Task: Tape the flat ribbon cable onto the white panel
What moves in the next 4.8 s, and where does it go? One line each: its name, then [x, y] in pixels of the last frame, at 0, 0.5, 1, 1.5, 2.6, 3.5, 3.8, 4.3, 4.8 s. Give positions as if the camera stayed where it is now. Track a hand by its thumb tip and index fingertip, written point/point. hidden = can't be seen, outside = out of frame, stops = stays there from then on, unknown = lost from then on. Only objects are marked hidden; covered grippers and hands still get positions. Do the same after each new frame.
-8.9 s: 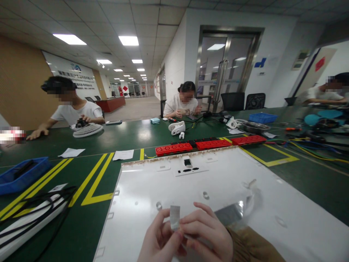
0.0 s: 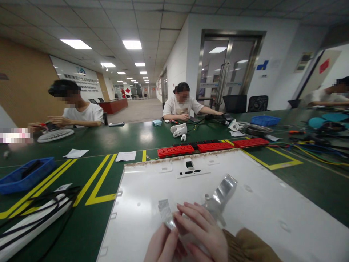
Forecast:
silver flat ribbon cable: [210, 209] [187, 213] [182, 213] [165, 214] [148, 200] [146, 206] [148, 213] [156, 203] [161, 211]
right hand: [190, 245]/[178, 218] [201, 225]/[193, 204] [200, 216]/[192, 210] [200, 230]/[190, 208] [200, 223]/[190, 203] [202, 230]/[187, 216] [202, 230]/[186, 219] [202, 234]/[186, 226] [201, 234]/[186, 225]

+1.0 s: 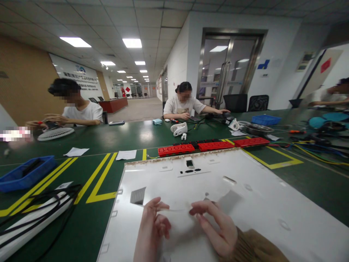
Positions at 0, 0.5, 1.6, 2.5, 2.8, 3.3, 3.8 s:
silver flat ribbon cable: [183, 211] [165, 212] [149, 198] [146, 204] [148, 211] [157, 201] [162, 210]
left hand: [153, 202]/[159, 201] [161, 208]/[169, 216] [168, 213]/[158, 194] [163, 207]/[159, 200] [168, 209]/[163, 206] [175, 213]/[170, 218] [178, 218]/[171, 217]
right hand: [200, 214]/[193, 209] [201, 228]/[191, 206] [201, 221]/[190, 202] [202, 228]/[187, 215] [202, 228]/[186, 217] [203, 232]/[186, 224] [201, 232]/[186, 223]

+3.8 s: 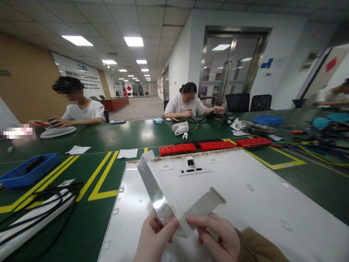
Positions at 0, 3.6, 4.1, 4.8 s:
silver flat ribbon cable: [163, 208] [170, 222] [167, 223] [167, 221]
right hand: [202, 231]/[187, 222] [203, 252]/[184, 228] [201, 237]/[191, 219] [199, 239]/[189, 221]

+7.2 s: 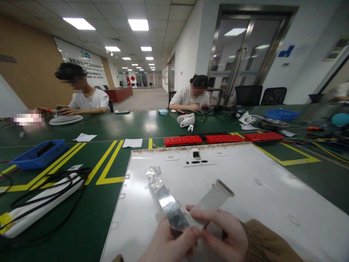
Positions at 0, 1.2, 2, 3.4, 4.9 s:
silver flat ribbon cable: [175, 215] [172, 212] [171, 213] [171, 220] [173, 228]
left hand: [199, 224]/[200, 233] [189, 212]/[192, 248] [187, 212]/[196, 258] [196, 226]/[199, 237] [200, 244]/[204, 260]
right hand: [202, 232]/[193, 217] [203, 230]/[187, 208] [201, 231]/[187, 211] [199, 240]/[187, 220] [199, 244]/[188, 219]

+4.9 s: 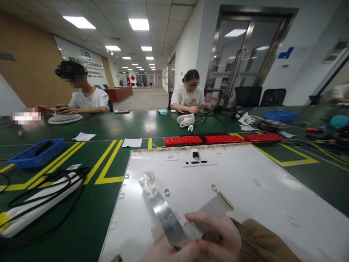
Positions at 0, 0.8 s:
left hand: [199, 245]/[203, 261] [194, 230]/[198, 246]

